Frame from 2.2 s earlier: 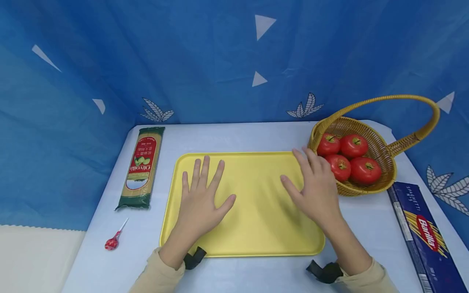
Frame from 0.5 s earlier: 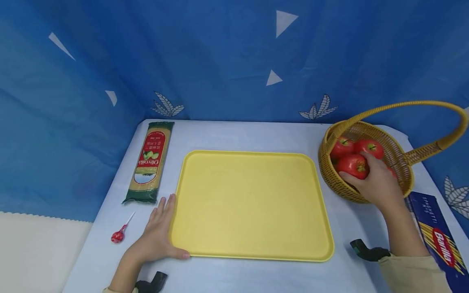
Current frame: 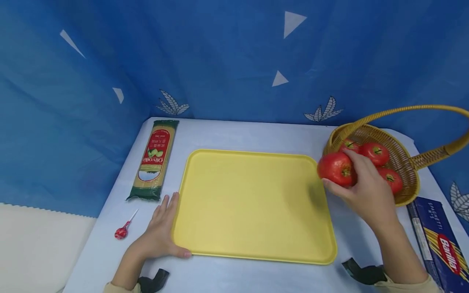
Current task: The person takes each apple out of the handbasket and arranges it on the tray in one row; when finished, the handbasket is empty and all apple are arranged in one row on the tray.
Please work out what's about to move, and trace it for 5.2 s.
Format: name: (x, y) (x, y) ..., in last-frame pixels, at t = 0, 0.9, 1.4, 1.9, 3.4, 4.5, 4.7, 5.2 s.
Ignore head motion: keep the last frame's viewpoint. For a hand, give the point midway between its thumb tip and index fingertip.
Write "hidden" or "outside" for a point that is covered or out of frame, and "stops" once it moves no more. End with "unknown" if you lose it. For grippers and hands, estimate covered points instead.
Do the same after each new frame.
red apple: (337, 169) (219, 168) (198, 171) stops
red apple: (389, 181) (389, 181) (389, 181) (389, 181) (389, 181) (378, 178) stops
right hand: (335, 166) (214, 168) (193, 170) (190, 172) (312, 164) (380, 174) (379, 176) (377, 171)

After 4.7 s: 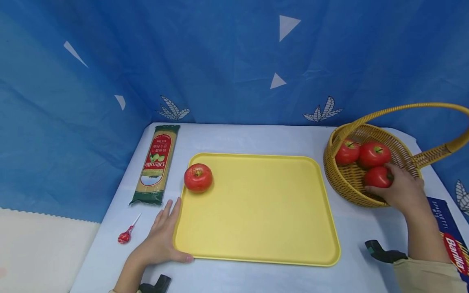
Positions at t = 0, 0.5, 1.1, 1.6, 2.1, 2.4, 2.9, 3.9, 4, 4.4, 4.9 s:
red apple: (379, 177) (379, 175) (352, 170) (267, 174) (231, 177) stops
right hand: (381, 175) (378, 170) (345, 168) (258, 175) (223, 179) (219, 179) (223, 178) (336, 159) (348, 156) (354, 148) (348, 146)

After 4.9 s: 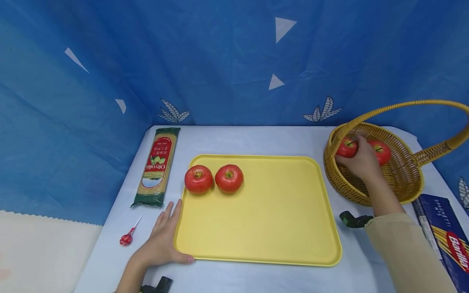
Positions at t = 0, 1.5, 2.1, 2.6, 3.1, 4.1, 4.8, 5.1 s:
red apple: (347, 146) (330, 158) (270, 176) (260, 178) stops
right hand: (347, 145) (330, 157) (267, 176) (258, 179) (257, 179) (347, 158) (379, 147) (381, 146)

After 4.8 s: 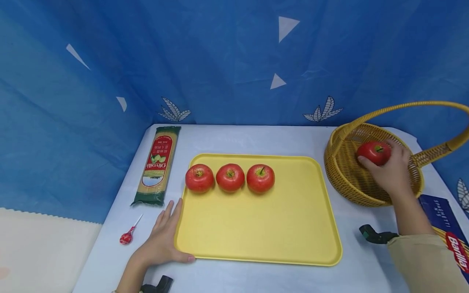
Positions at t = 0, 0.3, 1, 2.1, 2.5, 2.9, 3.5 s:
red apple: (374, 153) (374, 153) (372, 152) (349, 166) (311, 171) (294, 175) (291, 178)
right hand: (380, 148) (382, 147) (377, 150) (349, 163) (309, 169) (292, 173) (289, 175)

